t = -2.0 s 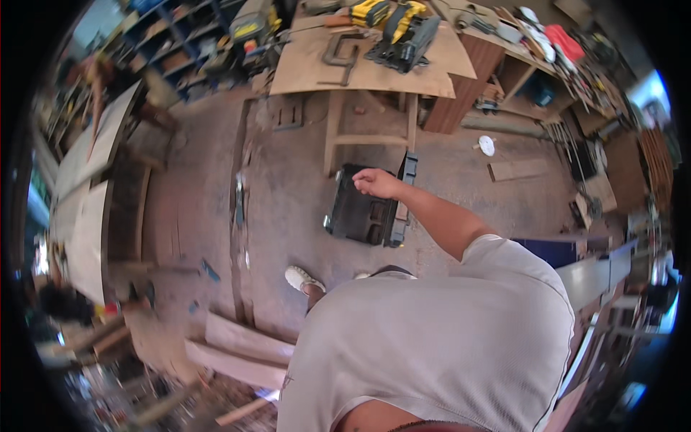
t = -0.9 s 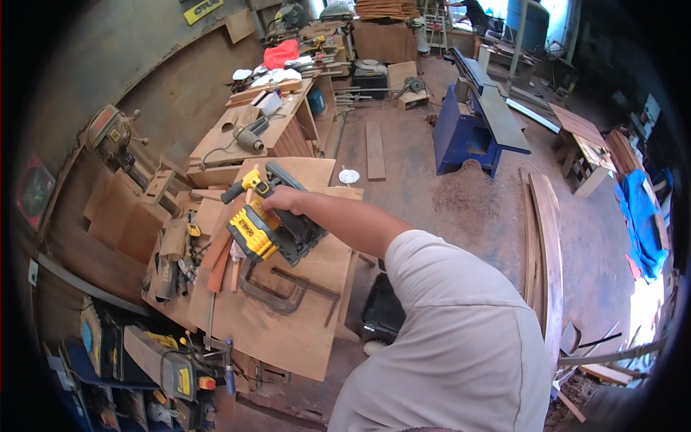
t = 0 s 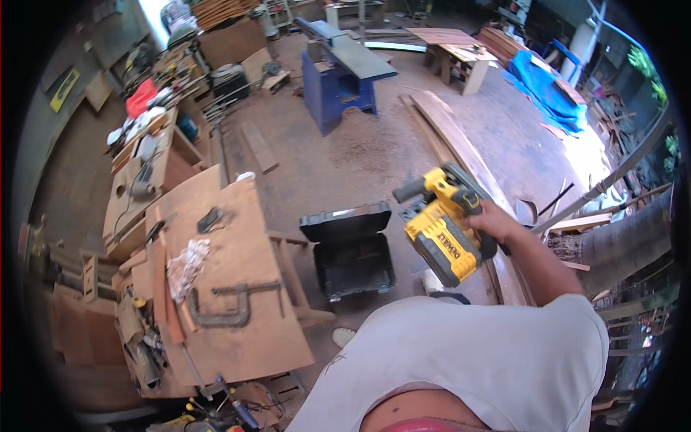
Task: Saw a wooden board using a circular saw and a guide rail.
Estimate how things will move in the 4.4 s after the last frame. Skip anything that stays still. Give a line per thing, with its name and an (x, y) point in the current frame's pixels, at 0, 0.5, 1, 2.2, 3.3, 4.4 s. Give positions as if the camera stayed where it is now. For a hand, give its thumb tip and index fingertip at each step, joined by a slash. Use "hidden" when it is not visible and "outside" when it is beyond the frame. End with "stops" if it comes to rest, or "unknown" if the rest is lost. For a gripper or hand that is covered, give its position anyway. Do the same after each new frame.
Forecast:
yellow and black circular saw: (448, 221) (521, 255) hidden (436, 56) (378, 32) (335, 15)
left hand: (314, 354)/(315, 353) (368, 252)/(365, 253) (361, 152)/(355, 153) (394, 50)/(390, 53) (363, 27)/(362, 31) (314, 29)/(312, 32)
right hand: (466, 224)/(462, 217) (525, 253)/(525, 250) (522, 214)/(522, 214) (438, 55)/(437, 53) (382, 28)/(381, 30) (338, 12)/(337, 13)

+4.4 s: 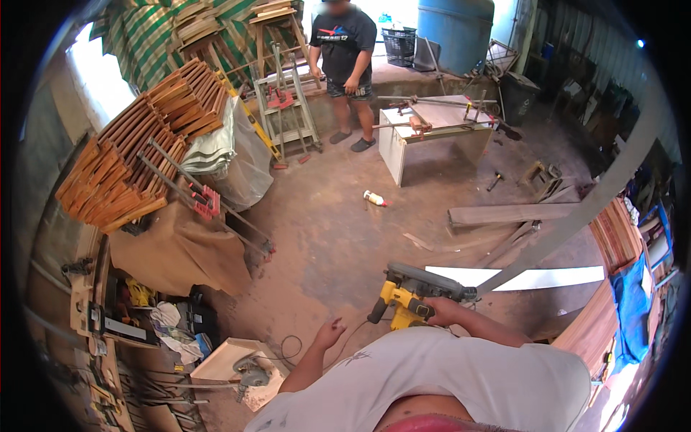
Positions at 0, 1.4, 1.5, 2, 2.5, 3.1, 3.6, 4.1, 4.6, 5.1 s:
yellow and black circular saw: (415, 299) (477, 155) (485, 160) (528, 185) (564, 206) (601, 217) (619, 269) (618, 314) (609, 325) (616, 307)
left hand: (346, 328)/(340, 319) (396, 162)/(393, 164) (409, 162)/(407, 164) (452, 169)/(450, 171) (504, 191)/(501, 193) (536, 203)/(534, 205) (551, 224)/(546, 224) (559, 221)/(555, 216) (561, 235)/(558, 232) (526, 253)/(521, 251)
right hand: (428, 321)/(424, 309) (462, 200)/(470, 201) (467, 202)/(475, 204) (504, 218)/(510, 225) (541, 232)/(545, 241) (577, 245)/(580, 250) (604, 303)/(603, 302) (604, 334)/(600, 341) (596, 344)/(591, 350) (594, 322)/(596, 327)

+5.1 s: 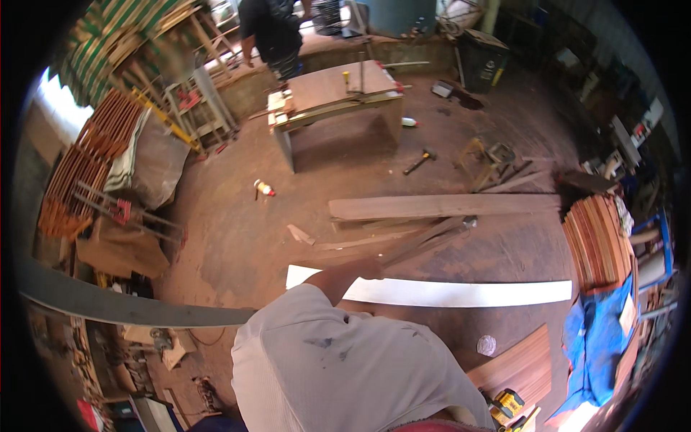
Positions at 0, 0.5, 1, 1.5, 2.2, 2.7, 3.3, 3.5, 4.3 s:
yellow and black circular saw: (506, 408) hidden hidden hidden hidden hidden (490, 418) stops
left hand: (381, 281)/(380, 274) (339, 295)/(337, 289) (346, 282)/(342, 276) (340, 289)/(333, 287) (332, 290)/(329, 290) (338, 280)/(336, 278) (357, 285)/(351, 290) (373, 290)/(360, 298) (384, 290)/(374, 290)
right hand: (486, 397)/(493, 401) (452, 322)/(464, 316) (414, 295)/(417, 288) (427, 290)/(429, 288) (425, 303)/(431, 298) (420, 312)/(417, 314) (432, 351)/(430, 361) (439, 359)/(433, 369) (425, 378)/(421, 382)

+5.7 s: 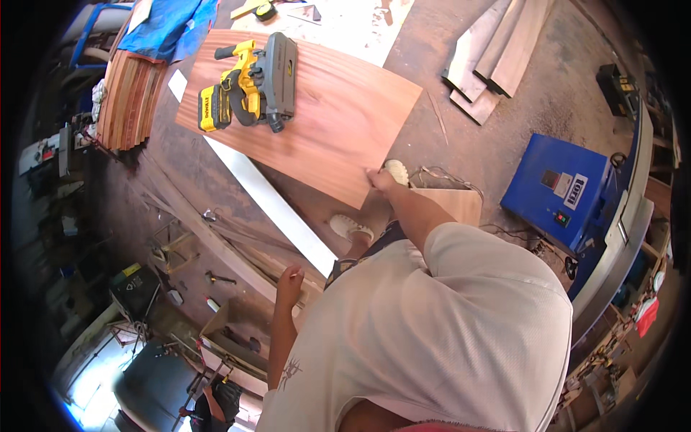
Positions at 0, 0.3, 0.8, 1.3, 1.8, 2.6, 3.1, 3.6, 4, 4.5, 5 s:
left hand: (302, 272)/(299, 267) (309, 279)/(310, 275) (193, 390)/(201, 380) (186, 409)/(197, 399) (179, 419)/(182, 403) (287, 281)/(291, 277) (271, 289)/(278, 289) (293, 271)/(294, 267) (294, 276)/(299, 275) (309, 275)/(308, 271) (310, 277)/(310, 273)
right hand: (367, 169)/(370, 175) (382, 159)/(384, 168) (399, 178)/(406, 183) (390, 195)/(400, 198) (382, 191)/(390, 191) (335, 192)/(337, 189) (289, 209)/(301, 200) (297, 206)/(311, 190) (296, 222)/(313, 210) (300, 223)/(314, 214) (314, 214)/(326, 205)

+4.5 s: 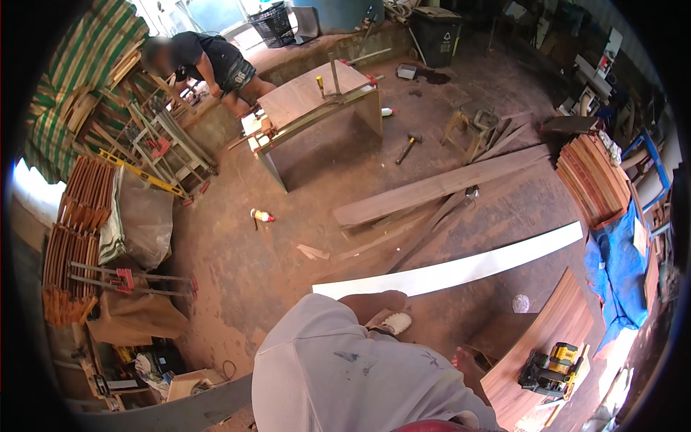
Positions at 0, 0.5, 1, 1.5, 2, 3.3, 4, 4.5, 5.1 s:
left hand: (401, 307)/(401, 303) (404, 314)/(404, 311) (401, 313)/(401, 310) (408, 307)/(405, 303) (406, 308)/(402, 302) (460, 362)/(459, 355) (454, 331)/(452, 328) (450, 326)/(448, 325) (473, 350)/(471, 344)
right hand: (459, 347)/(454, 356) (456, 359)/(452, 365) (460, 356)/(457, 363) (455, 357)/(452, 366) (451, 350)/(449, 357) (439, 422)/(436, 428) (454, 405)/(450, 411) (460, 403)/(456, 409) (454, 423)/(453, 426)

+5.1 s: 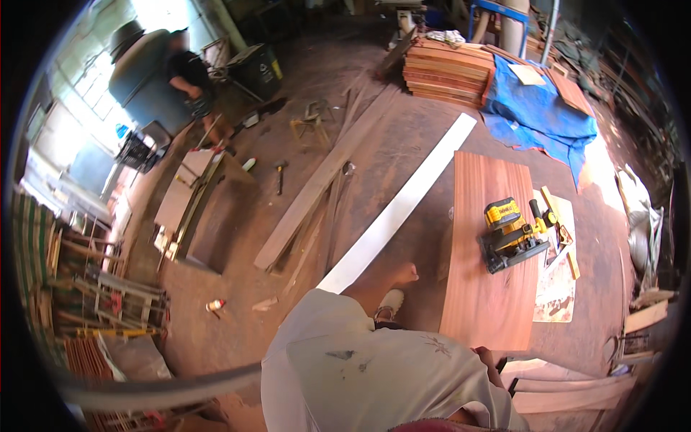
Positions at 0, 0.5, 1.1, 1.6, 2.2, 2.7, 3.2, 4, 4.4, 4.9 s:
left hand: (418, 280)/(413, 277) (410, 319)/(406, 315) (408, 314)/(405, 313) (401, 324)/(398, 323) (431, 337)/(427, 332) (484, 342)/(481, 335) (507, 346)/(504, 341) (552, 349)/(549, 345) (567, 411)/(566, 406) (577, 400)/(577, 393)
right hand: (470, 349)/(474, 352) (486, 365)/(487, 370) (469, 366)/(472, 372) (458, 364)/(464, 363) (489, 389)/(491, 392) (479, 425)/(476, 427) (492, 431)/outside outside outside outside

